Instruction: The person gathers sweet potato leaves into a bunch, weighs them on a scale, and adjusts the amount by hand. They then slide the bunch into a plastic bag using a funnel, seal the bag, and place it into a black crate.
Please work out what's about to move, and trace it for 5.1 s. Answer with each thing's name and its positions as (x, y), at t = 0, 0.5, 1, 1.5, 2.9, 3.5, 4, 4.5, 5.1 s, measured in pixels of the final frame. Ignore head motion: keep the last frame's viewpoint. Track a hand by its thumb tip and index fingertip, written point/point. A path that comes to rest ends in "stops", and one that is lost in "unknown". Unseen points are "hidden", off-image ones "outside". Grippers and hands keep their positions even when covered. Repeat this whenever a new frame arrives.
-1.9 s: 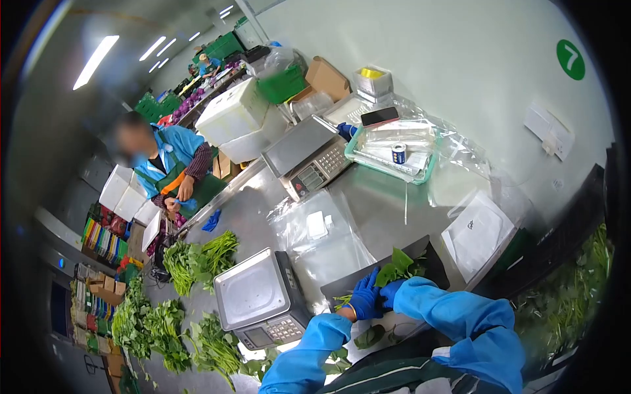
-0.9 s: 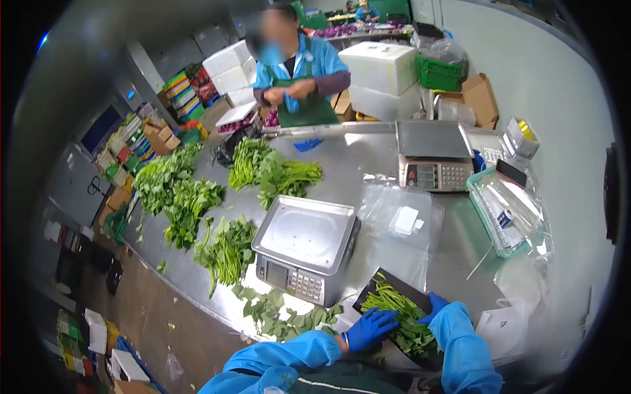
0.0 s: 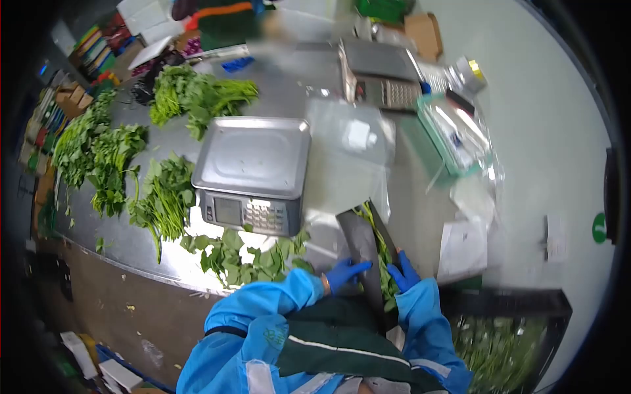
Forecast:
bunch of sweet potato leaves: (383, 258) (405, 280) (394, 272) (390, 255) (415, 242) (419, 263) (426, 272) (436, 267) (419, 265)
black funnel sheet: (367, 254) (391, 280) (377, 271) (372, 262) (397, 232) (403, 252) (411, 259) (424, 255) (404, 256)
clear plastic bag with label: hidden (353, 178) (374, 182) (378, 185) (404, 170) (453, 203) (452, 203) (452, 202) (426, 206)
left hand: (368, 267)/(364, 271) (349, 215)/(351, 204) (368, 205)/(367, 201) (376, 220)/(379, 216) (355, 197)/(361, 196) (407, 198)/(399, 182) (423, 213)/(429, 191) (433, 225)/(439, 223) (409, 244)/(405, 230)
right hand: (384, 272)/(400, 250) (382, 320)/(416, 296) (382, 307)/(409, 282) (379, 268)/(394, 250) (401, 245)/(414, 234) (410, 261)/(416, 253) (420, 267)/(424, 264) (430, 262)/(434, 261) (412, 260)/(417, 256)

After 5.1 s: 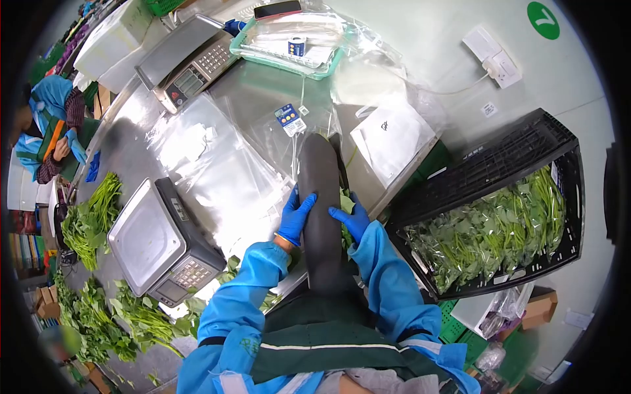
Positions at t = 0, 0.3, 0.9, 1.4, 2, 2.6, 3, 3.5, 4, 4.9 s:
bunch of sweet potato leaves: (346, 205) (332, 213) (320, 223) (324, 237) (319, 242) (284, 284) (279, 285) (258, 287) (277, 270) (309, 253)
black funnel sheet: (321, 209) (313, 215) (310, 221) (317, 223) (320, 194) (353, 228) (348, 233) (327, 219) (463, 74) (367, 127)
clear plastic bag with label: (304, 143) (310, 158) (305, 167) (313, 178) (298, 190) (258, 269) (250, 297) (237, 297) (278, 273) (318, 268)
left hand: (313, 197)/(304, 183) (308, 203)/(301, 189) (300, 202)/(281, 182) (295, 200)/(291, 187) (294, 254)/(295, 242) (208, 292)/(189, 266) (251, 347)/(202, 285) (260, 328)/(214, 271) (268, 286)/(244, 258) (283, 279)/(280, 263)
right hand: (332, 208)/(340, 194) (347, 176)/(349, 170) (340, 184)/(343, 184) (348, 188)/(350, 182) (348, 231)/(350, 227) (349, 230)/(347, 230) (342, 228)/(337, 229) (292, 358)/(257, 364) unknown

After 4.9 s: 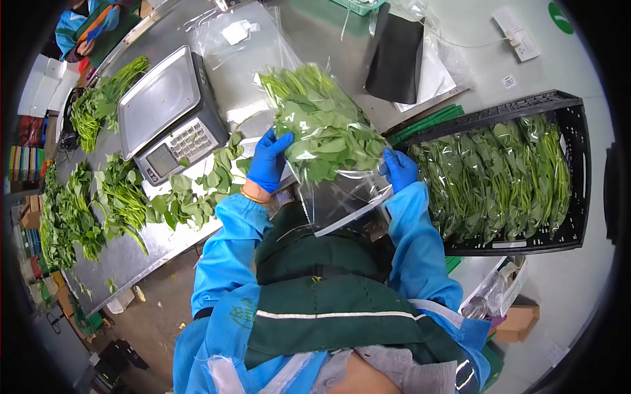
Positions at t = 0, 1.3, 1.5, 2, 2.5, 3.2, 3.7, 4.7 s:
bunch of sweet potato leaves: (320, 123) (324, 144) (321, 147) (317, 149) (316, 145) (312, 145) (308, 152) (308, 156)
clear plastic bag with label: (325, 143) (331, 159) (327, 161) (320, 165) (321, 162) (315, 161) (308, 154) (309, 160)
left hand: (288, 138)/(289, 124) (306, 223)/(311, 221) (300, 222)/(306, 221) (298, 222)/(304, 222) (289, 221)/(294, 221) (281, 220)/(289, 209) (263, 188)/(269, 196) (224, 171)/(247, 153)
right hand: (383, 154)/(379, 158) (321, 235)/(321, 223) (318, 241)/(317, 233) (335, 244)/(334, 229) (331, 247)/(329, 240) (364, 193)/(359, 186) (361, 165)/(359, 170) (374, 66)/(366, 67)

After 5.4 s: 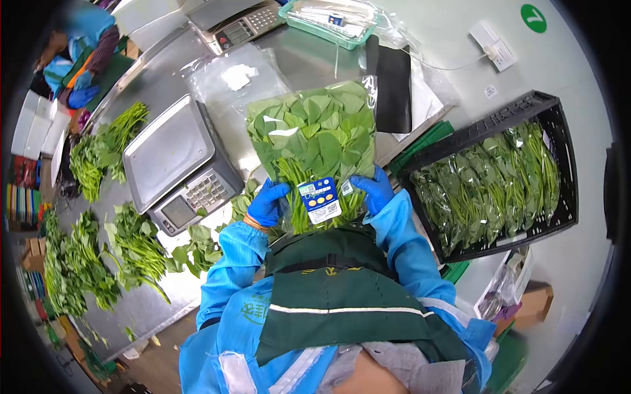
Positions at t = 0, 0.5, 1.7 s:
bunch of sweet potato leaves: (314, 153) (351, 131) (541, 195)
clear plastic bag with label: (314, 158) (350, 133) (538, 197)
left hand: (287, 190)/(292, 168) (325, 195)/(333, 172) (526, 176)/(535, 165)
right hand: (353, 181)/(350, 160) (377, 158)/(368, 147) (550, 233)/(570, 228)

